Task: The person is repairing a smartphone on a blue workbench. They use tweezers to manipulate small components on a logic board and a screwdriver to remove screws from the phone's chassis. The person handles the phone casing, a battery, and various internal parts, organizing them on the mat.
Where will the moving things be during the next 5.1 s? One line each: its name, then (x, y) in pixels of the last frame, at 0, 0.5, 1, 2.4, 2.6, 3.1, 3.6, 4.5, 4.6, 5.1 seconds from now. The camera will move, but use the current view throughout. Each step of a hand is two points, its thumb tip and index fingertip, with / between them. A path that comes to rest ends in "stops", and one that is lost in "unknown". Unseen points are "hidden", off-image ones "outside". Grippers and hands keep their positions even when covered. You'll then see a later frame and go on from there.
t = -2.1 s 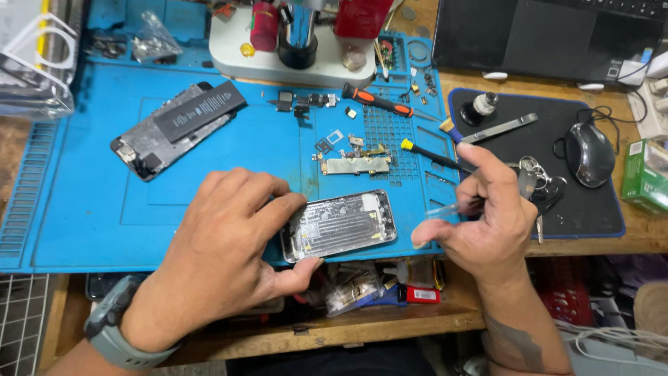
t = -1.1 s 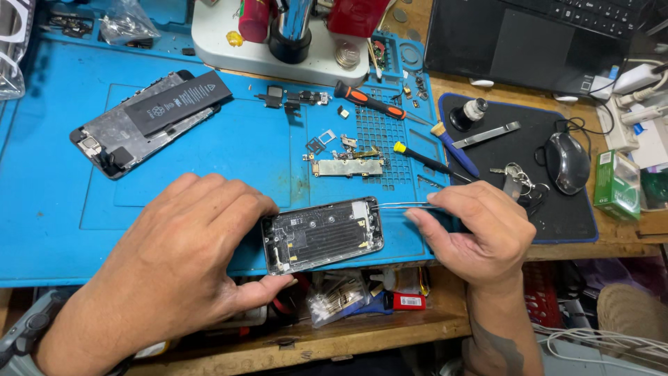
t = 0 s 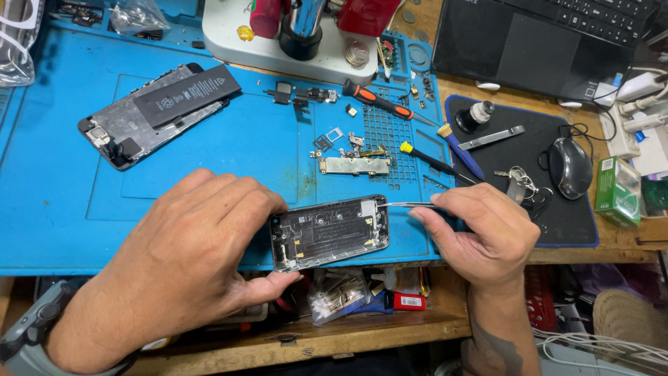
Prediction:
silver phone rear casing: (330, 232) (329, 235) (332, 234) (241, 160) (243, 157) stops
curved metal tweezers: (428, 207) (429, 205) (425, 202) (403, 175) (402, 178) (422, 231) (410, 280) (438, 288) (437, 249) (413, 227)
narrow logic board: (355, 165) (355, 165) (355, 165) (355, 165) (363, 163) (375, 189) (361, 233) (343, 241) (338, 239) (326, 232)
left hand: (290, 279)/(274, 213) (291, 279)/(274, 213) (292, 283)/(270, 217) (211, 211)/(164, 146) (215, 209)/(168, 141) (218, 214)/(172, 147) (256, 225)/(207, 148) (339, 252)/(339, 240) (333, 250)/(332, 237) (314, 252)/(307, 231)
right hand: (412, 205)/(439, 199) (414, 203)/(440, 197) (417, 200)/(443, 195) (400, 179)/(396, 157) (400, 179)/(398, 163) (405, 208)/(420, 202) (390, 253)/(403, 241) (416, 287)/(435, 246) (430, 250)/(441, 223) (399, 232)/(423, 217)

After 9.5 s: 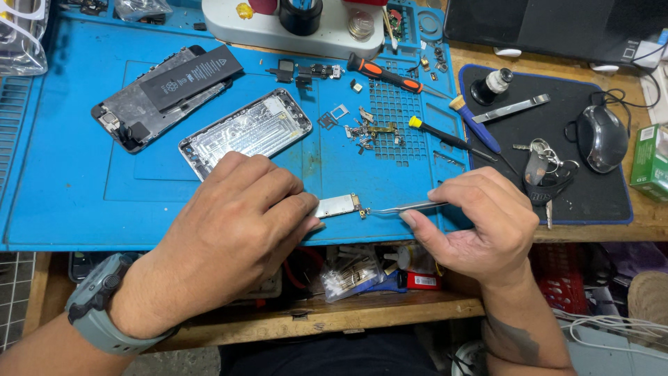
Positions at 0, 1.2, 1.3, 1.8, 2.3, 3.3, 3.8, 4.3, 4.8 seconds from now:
curved metal tweezers: (420, 206) (421, 204) (421, 204) (422, 202) (426, 205) (424, 188) (418, 189) stops
left hand: (317, 225)/(306, 209) (318, 226)/(310, 206) (318, 226)/(310, 206) (314, 221)/(308, 205) (311, 222)/(308, 205) (295, 220)/(320, 188) (304, 221)/(299, 209) stops
right hand: (406, 205)/(435, 194) (404, 208)/(436, 197) (404, 208)/(437, 197) (408, 205)/(442, 194) (412, 206)/(447, 195) (420, 187)/(435, 181) (416, 192)/(426, 186) stops

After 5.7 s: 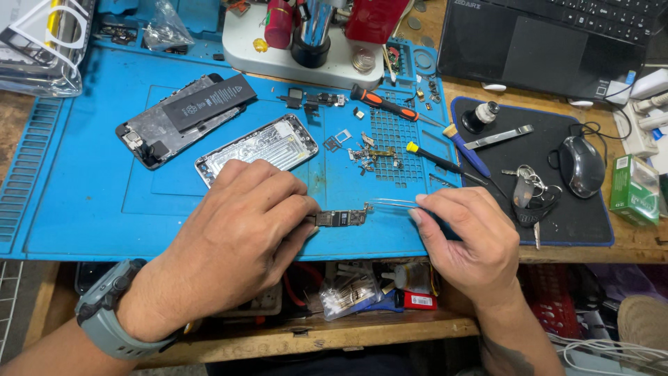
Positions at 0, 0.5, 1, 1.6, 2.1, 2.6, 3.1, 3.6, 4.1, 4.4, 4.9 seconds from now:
left hand: (314, 231)/(309, 212) (311, 232)/(309, 214) (309, 233)/(308, 216) (301, 234)/(289, 209) (308, 231)/(292, 219) stops

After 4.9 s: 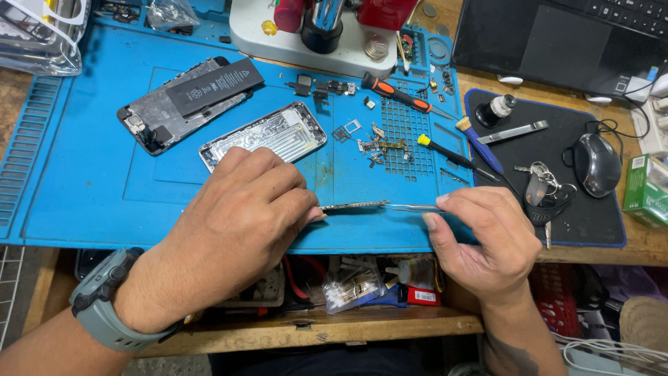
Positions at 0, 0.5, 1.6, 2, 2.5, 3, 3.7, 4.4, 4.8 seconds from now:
narrow logic board: (351, 206) (349, 208) (346, 207) (351, 207) (356, 207) (359, 203) stops
left hand: (317, 221)/(306, 208) (317, 220)/(303, 208) (320, 225)/(298, 215) (323, 225)/(301, 211) (325, 225)/(314, 210) (325, 222)/(316, 208) (334, 225)/(324, 210) (330, 223)/(322, 209) (330, 222)/(320, 208)

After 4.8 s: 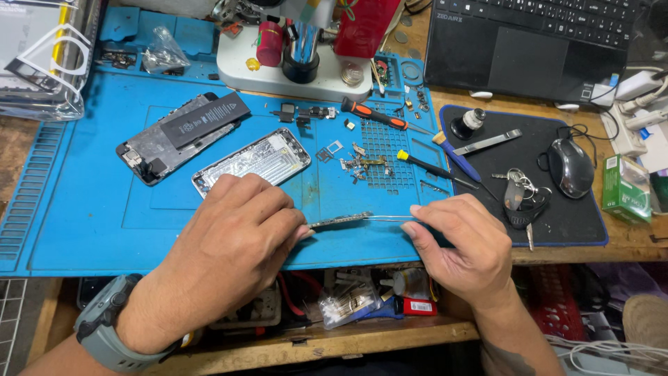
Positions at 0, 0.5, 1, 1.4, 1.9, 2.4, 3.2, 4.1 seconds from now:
silver phone rear casing: (252, 167) (252, 167) (252, 167) (252, 167) (252, 167) (254, 176) (287, 222) (283, 232)
curved metal tweezers: (411, 218) (413, 221) (428, 269) (395, 285) (415, 172) (397, 182) (389, 201) (333, 243)
narrow logic board: (337, 220) (335, 220) (341, 227) (353, 238) (377, 149) (356, 165) (365, 167) (365, 167)
left hand: (307, 239)/(298, 226) (302, 239)/(299, 222) (301, 238)/(305, 222) (319, 247)/(315, 236) (274, 210)/(248, 167) (260, 216)/(228, 172) (199, 186)/(153, 116) (206, 149)/(182, 112)
right hand: (406, 220)/(418, 211) (409, 221)/(422, 208) (388, 250)/(411, 216) (393, 244)/(372, 224) (391, 166)/(397, 143) (373, 179)/(382, 156) (363, 211)/(376, 162) (325, 259)/(310, 206)

